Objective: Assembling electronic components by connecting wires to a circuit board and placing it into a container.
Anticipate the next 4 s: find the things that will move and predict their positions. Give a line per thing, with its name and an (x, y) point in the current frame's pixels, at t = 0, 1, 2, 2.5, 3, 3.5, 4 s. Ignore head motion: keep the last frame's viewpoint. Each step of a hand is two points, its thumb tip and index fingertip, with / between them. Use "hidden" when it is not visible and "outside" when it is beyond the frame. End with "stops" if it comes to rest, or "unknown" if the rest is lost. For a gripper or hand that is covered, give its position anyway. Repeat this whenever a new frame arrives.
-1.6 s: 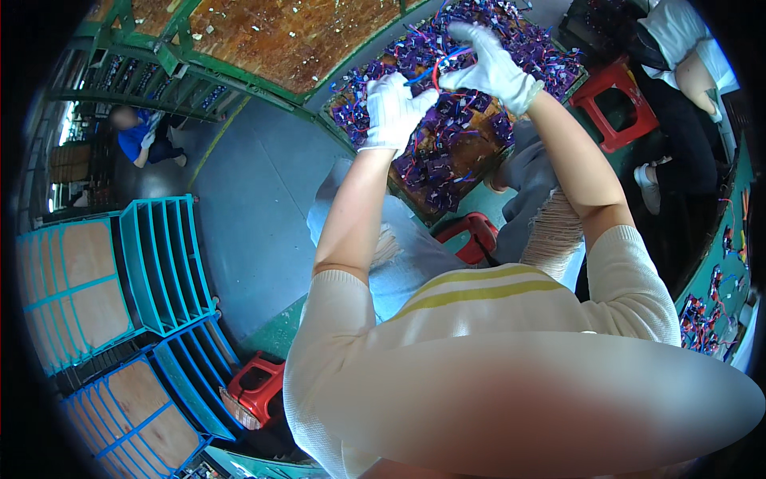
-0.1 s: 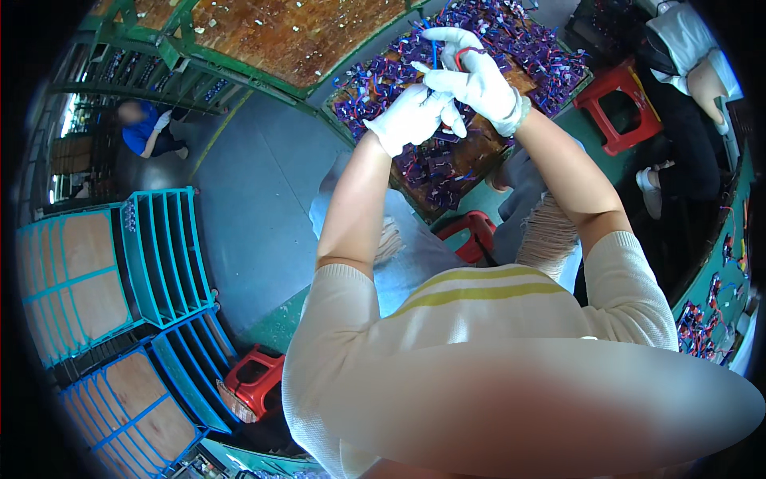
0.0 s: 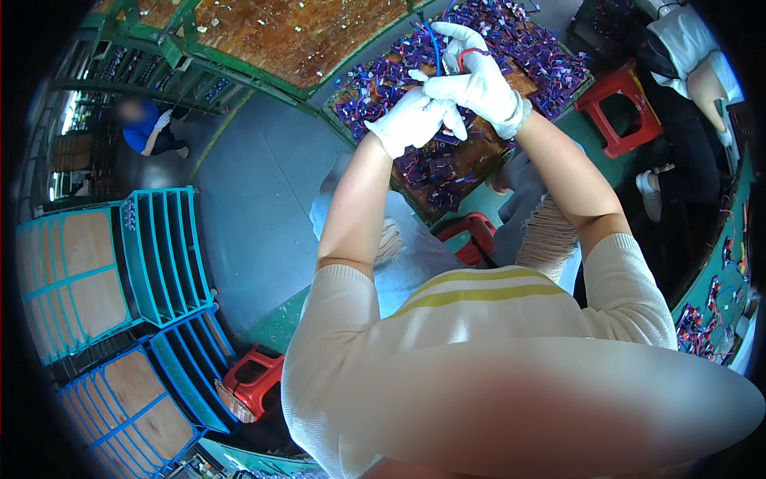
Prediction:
purple circuit board with red and blue wires: (452, 69) (471, 81) (495, 62) (471, 56) (428, 42) (449, 38) (419, 35)
left hand: (451, 100)/(456, 119) (484, 101)/(493, 102) (483, 50)/(466, 59) (452, 48)/(451, 61) (433, 47)/(423, 48) (426, 37)/(433, 44) (419, 33)/(407, 32)
right hand: (430, 92)/(439, 31) (463, 37)/(450, 36) (503, 48)/(507, 46) (479, 43)/(478, 44) (447, 34)/(452, 33) (464, 26)/(459, 24) (454, 23)/(448, 18)

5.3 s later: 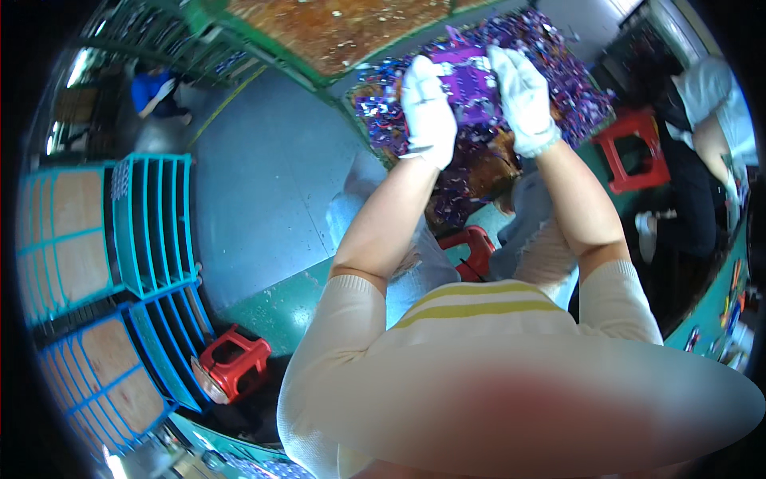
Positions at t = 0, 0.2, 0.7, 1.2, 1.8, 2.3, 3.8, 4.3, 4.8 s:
purple circuit board with red and blue wires: (463, 86) (482, 82) (460, 57) (482, 54) (483, 68) (486, 68) (737, 324) (697, 366) hidden
left hand: (426, 68)/(445, 70) (443, 69)/(462, 75) (425, 52)/(440, 58) (487, 77)/(451, 66) (439, 66)/(470, 57) (466, 76)/(474, 77) (475, 237)/(485, 199) (467, 177)/(458, 180) (491, 94)/(490, 101)
right hand: (502, 65)/(492, 59) (514, 69)/(508, 59) (486, 76)/(485, 77) (499, 71)/(501, 66) (522, 74)/(505, 64) (485, 124)/(501, 47) (742, 293)/(737, 285) (710, 384)/(711, 375) (708, 302)/(712, 292)

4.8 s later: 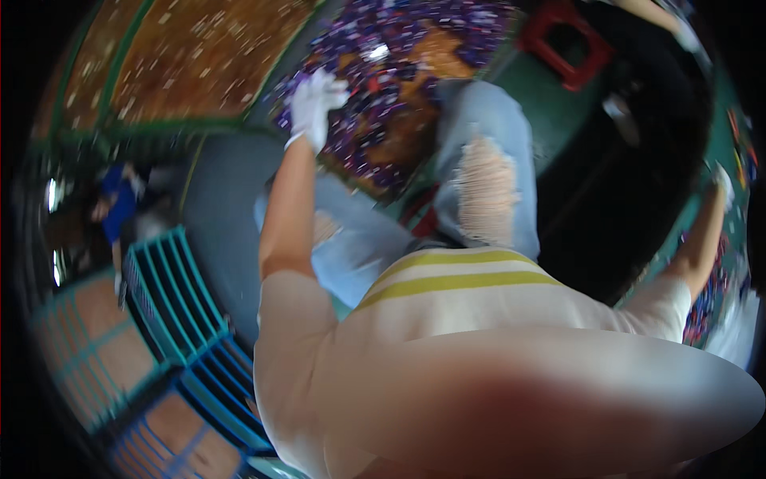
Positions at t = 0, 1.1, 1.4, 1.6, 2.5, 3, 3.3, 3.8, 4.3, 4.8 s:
purple circuit board with red and blue wires: hidden (258, 119) (275, 120) (275, 130) (302, 136) (281, 105) (271, 93) (296, 135) (286, 80) (292, 121)
left hand: (323, 75)/(332, 80) (203, 132)/(215, 124) (200, 121)/(219, 109) (212, 114)/(229, 104) (229, 109)/(250, 103) (221, 119)/(238, 111) (242, 118)/(246, 109) (217, 114)/(238, 108) (231, 113)/(246, 105) (250, 114)/(260, 109)
right hand: (692, 137)/(691, 125) (295, 157)/(285, 162) (277, 71)/(270, 117) (270, 103)/(262, 120) (277, 80)/(270, 135) (288, 109)/(272, 98) (297, 124)/(284, 129) (285, 82)/(282, 138) (281, 97)/(271, 73) (306, 140)/(285, 147)

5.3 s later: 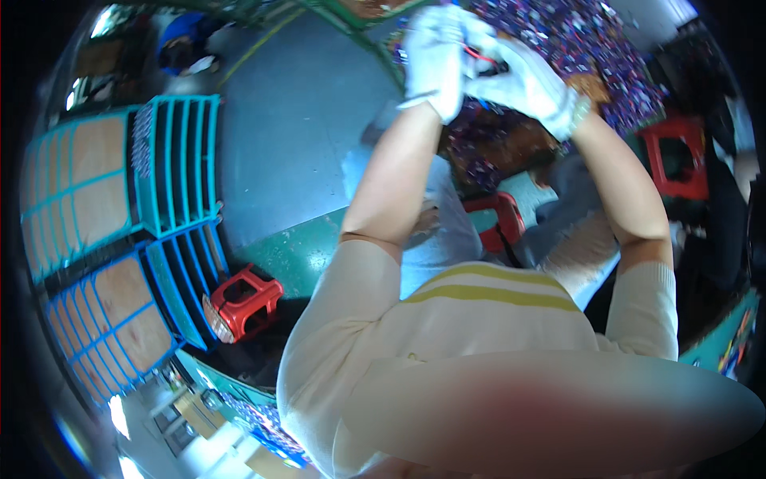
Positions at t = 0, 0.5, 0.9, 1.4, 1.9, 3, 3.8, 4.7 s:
purple circuit board with red and blue wires: (488, 66) (521, 47) (514, 117) (514, 98) (513, 79) (532, 43) (521, 61) (509, 16)
left hand: (456, 7)/(477, 17) (412, 0)/outside outside/(480, 9) (541, 97)/(558, 68) (384, 28)/(449, 26) (539, 60)/(503, 28) (465, 21)/(484, 19) (520, 55)/(504, 33)
right hand: (477, 87)/(484, 60) (585, 5)/(578, 27) (509, 51)/(509, 86) (507, 118)/(507, 103) (542, 42)/(522, 42) (522, 60)/(562, 1) (550, 47)/(540, 40) (537, 41)/(533, 31)

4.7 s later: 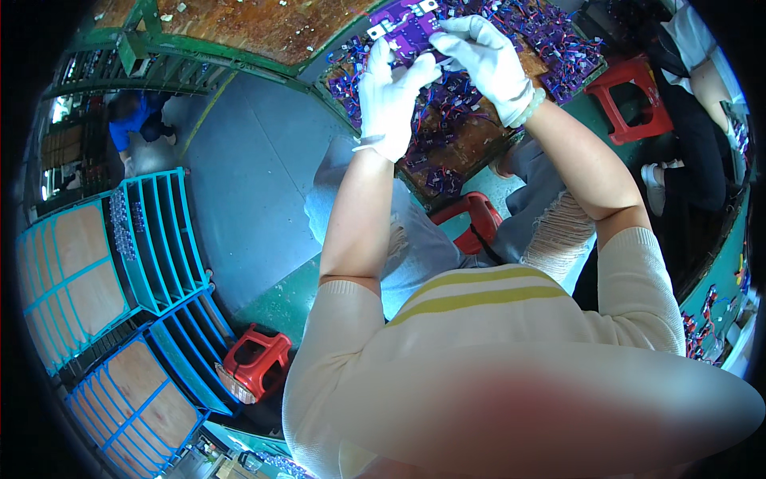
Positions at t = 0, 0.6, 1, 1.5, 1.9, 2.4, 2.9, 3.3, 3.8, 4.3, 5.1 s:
purple circuit board with red and blue wires: (407, 29) (425, 36) (433, 53) (495, 41) (735, 220) (727, 292) hidden hidden hidden hidden hidden
left hand: (430, 62)/(413, 45) (400, 54)/(415, 41) (410, 63)/(432, 44) (421, 54)/(448, 51) (398, 49)/(426, 48) (407, 73)/(428, 72) (376, 17)/(402, 16) (330, 37)/(358, 24) (341, 30)/(368, 17) (348, 32)/(375, 19) (447, 69)/(451, 58)
right hand: (447, 41)/(441, 32) (469, 31)/(455, 23) (452, 93)/(436, 41) (565, 74)/(548, 60) (735, 225)/(732, 220) (726, 227)/(736, 237) (481, 93)/(471, 57) (459, 103)/(459, 99) (478, 112)/(484, 108) (460, 89)/(462, 78) (467, 57)/(467, 42)

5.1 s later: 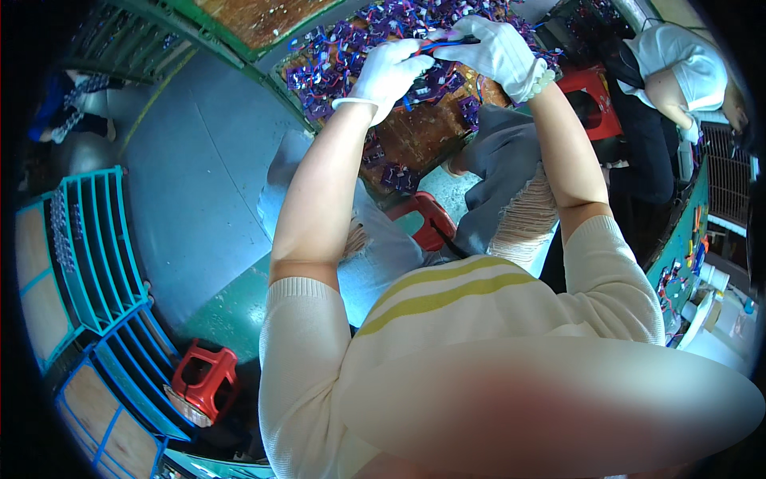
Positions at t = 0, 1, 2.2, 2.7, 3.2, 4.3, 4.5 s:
purple circuit board with red and blue wires: (445, 43) (418, 38) (372, 44) (390, 37) (403, 48) (424, 87) (423, 86)
bunch of wired purple circuit boards: hidden hidden (394, 93) (417, 111) (432, 121) (400, 135) (402, 126)
left hand: (426, 61)/(430, 51) (401, 62)/(443, 28) (398, 54)/(376, 27) (407, 55)/(404, 37) (400, 56)/(414, 47) (423, 78)/(425, 69) (422, 74)/(425, 66)
right hand: (449, 51)/(450, 38) (446, 92)/(428, 102) (494, 28)/(504, 19) (472, 25)/(472, 21) (432, 35)/(432, 27) (441, 49)/(438, 47) (455, 50)/(453, 27)

